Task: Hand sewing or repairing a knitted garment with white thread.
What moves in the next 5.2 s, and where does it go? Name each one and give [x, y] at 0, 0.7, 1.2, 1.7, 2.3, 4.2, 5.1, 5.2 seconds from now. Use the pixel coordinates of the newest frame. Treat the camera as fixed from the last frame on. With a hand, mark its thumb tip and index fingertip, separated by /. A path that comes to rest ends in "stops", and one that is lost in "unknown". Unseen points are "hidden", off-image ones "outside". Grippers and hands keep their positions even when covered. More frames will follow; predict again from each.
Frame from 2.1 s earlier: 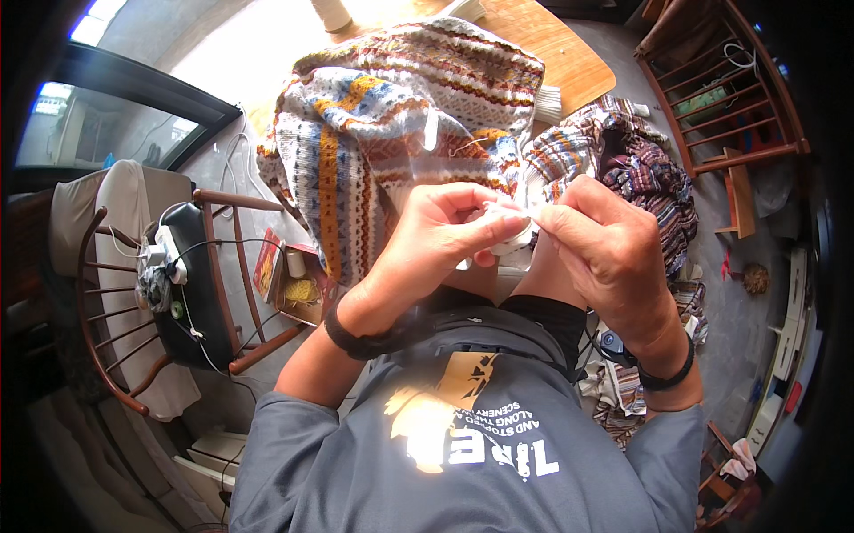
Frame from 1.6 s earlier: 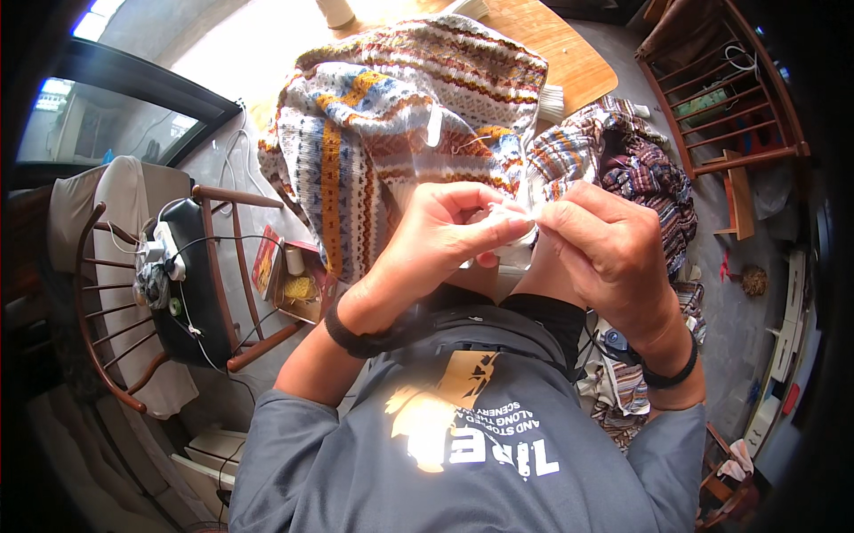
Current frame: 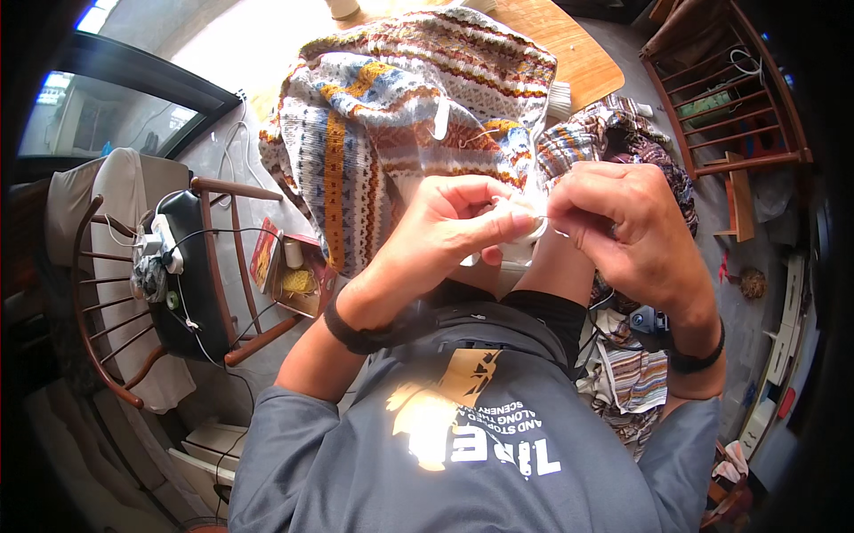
patterned knitted sweater: [414, 123] [411, 122] [411, 122] [409, 119] [412, 114] [417, 110] stops
needle with white thread: [550, 224] [548, 224] [533, 220] [611, 276] [530, 216] hidden [528, 227] [527, 228]
left hand: [529, 217]/[533, 217] [531, 218]/[533, 218] [536, 232]/[529, 220] [525, 230]/[523, 215] [521, 224]/[521, 203] [497, 223]/[507, 213] [503, 219]/[517, 211] [495, 218]/[521, 210]
right hand: [563, 219]/[564, 212] [563, 219]/[562, 214] [545, 230]/[540, 214] [760, 287]/[727, 271] [533, 213]/[531, 202] unknown

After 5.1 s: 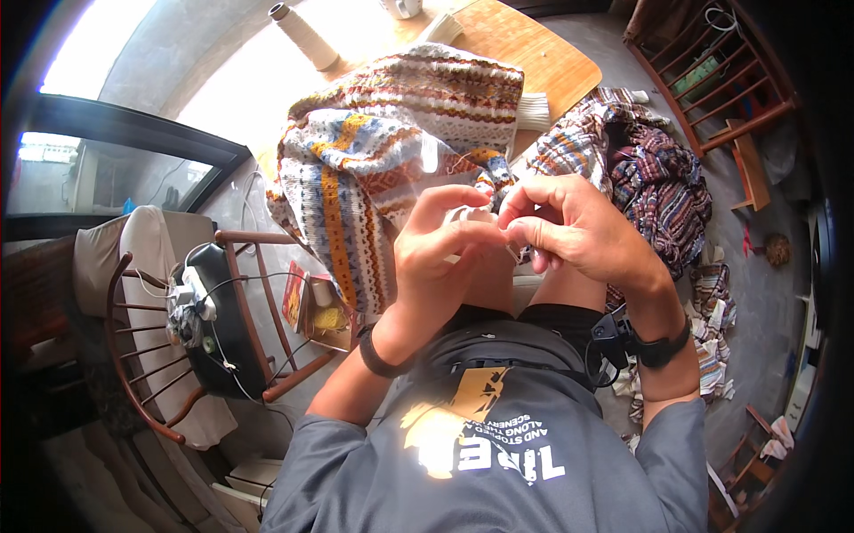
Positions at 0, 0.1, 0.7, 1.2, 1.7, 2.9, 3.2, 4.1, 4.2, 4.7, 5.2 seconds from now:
left hand: [491, 242]/[500, 233] [484, 243]/[503, 232] [495, 234]/[496, 226] [497, 242]/[495, 228] [477, 251]/[463, 246] [495, 256]/[488, 242] [493, 250]/[488, 235] [503, 253]/[499, 243] stops
right hand: [508, 229]/[502, 233] [508, 227]/[503, 231] [521, 212]/[523, 207] [535, 233]/[541, 228] [515, 249]/[517, 241] [519, 252]/[523, 243] [521, 262]/[527, 257] [531, 251]/[534, 248] [529, 249]/[532, 246] [529, 247]/[531, 244] [526, 244]/[525, 238]

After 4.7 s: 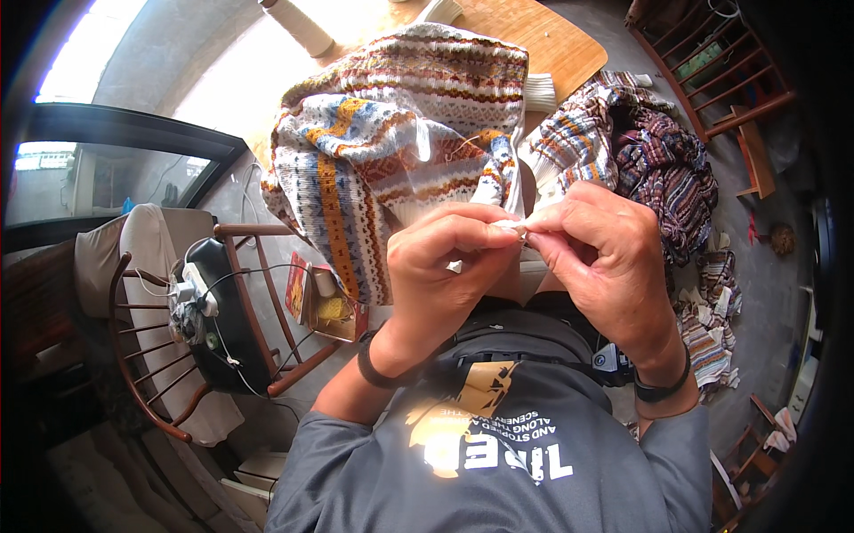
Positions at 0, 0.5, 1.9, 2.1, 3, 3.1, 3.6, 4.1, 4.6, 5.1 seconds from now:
needle with white thread: [524, 233] [525, 235] hidden hidden [524, 252] stops

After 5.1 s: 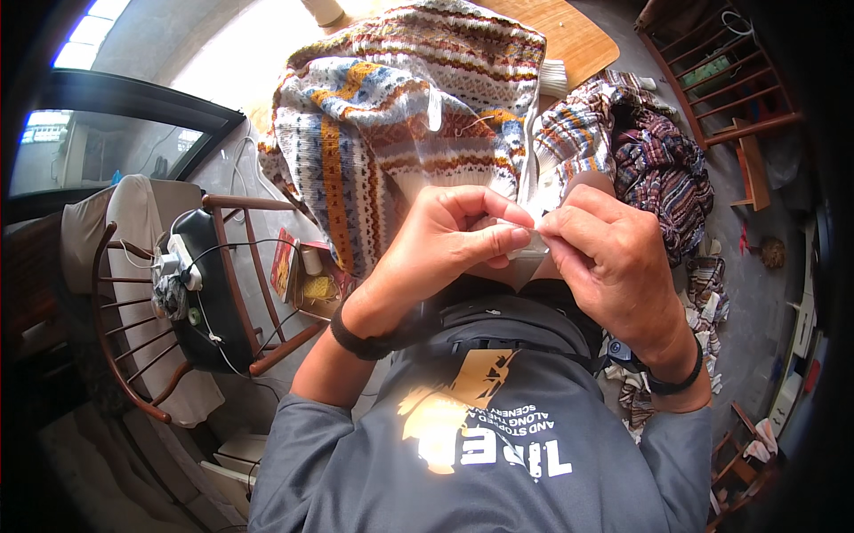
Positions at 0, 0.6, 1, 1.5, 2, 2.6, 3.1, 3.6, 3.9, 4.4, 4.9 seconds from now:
needle with white thread: [536, 231] [536, 230] [530, 233] [644, 326] [649, 319] [545, 218] [539, 216] [538, 221] [537, 224] [541, 223] [537, 203]
right hand: [555, 237]/[552, 225] [552, 234]/[551, 223] [537, 242]/[535, 228] unknown

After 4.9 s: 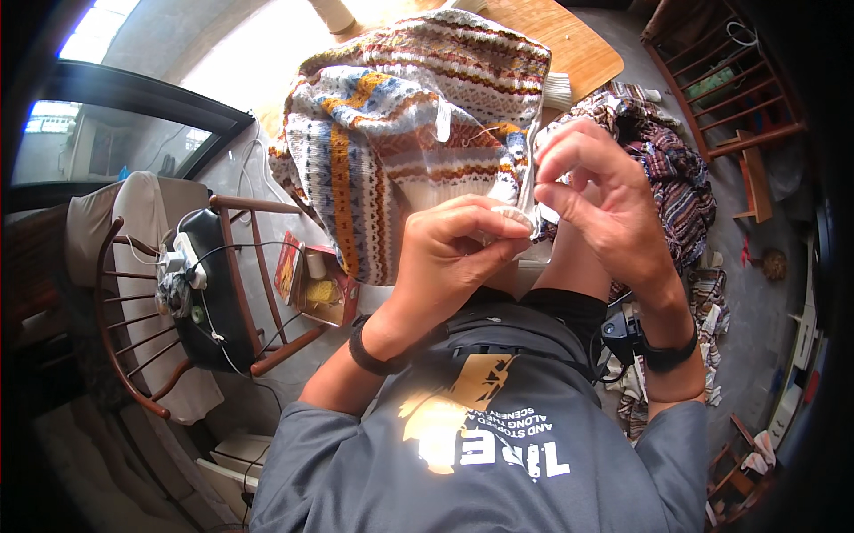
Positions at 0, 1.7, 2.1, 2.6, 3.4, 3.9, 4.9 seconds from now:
needle with white thread: [538, 213] [537, 233] [537, 235] [537, 236] stops
right hand: [536, 186]/[544, 179] [554, 237]/[550, 229] [553, 238]/[548, 232] [553, 238]/[549, 232] [551, 234]/[547, 228] [549, 232]/[546, 229] unknown

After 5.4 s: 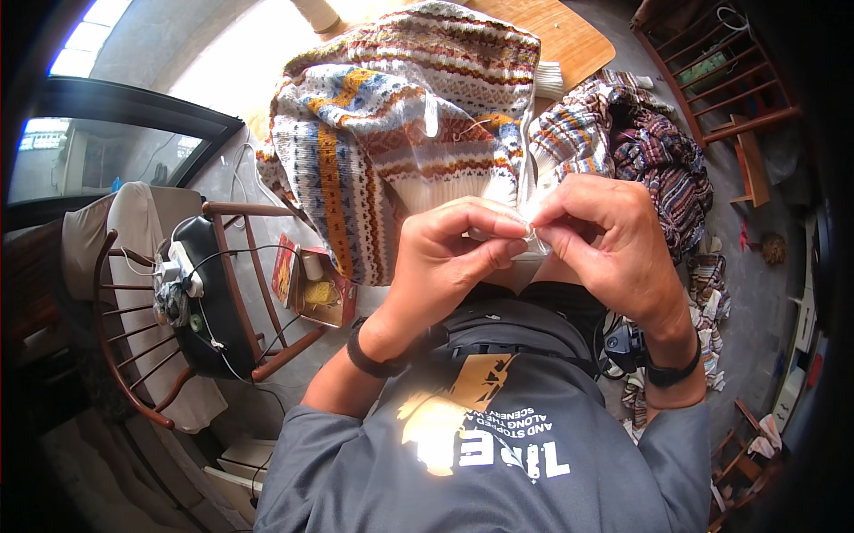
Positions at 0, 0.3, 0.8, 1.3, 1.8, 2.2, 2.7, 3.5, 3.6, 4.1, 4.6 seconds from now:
needle with white thread: [535, 237] [534, 237] [531, 234] [533, 232] [521, 242] [505, 231] [600, 94] [532, 219] [539, 239] [589, 113] [588, 105]
left hand: [514, 244]/[519, 231] [514, 244]/[519, 231] [512, 246]/[520, 234] [513, 248]/[523, 234] [507, 255]/[519, 242] [496, 245]/[503, 229] [485, 231]/[490, 216] [482, 217]/[484, 209] [480, 216]/[481, 208] [486, 226]/[489, 217] [482, 234]/[484, 224]
right hand: [547, 224]/[543, 220] [550, 225]/[543, 219] [553, 231]/[544, 225] [553, 229]/[542, 226] [532, 237]/[536, 230] [508, 222]/[514, 222] outside [551, 228]/[556, 222] [569, 256]/[578, 250] [696, 5]/outside outside

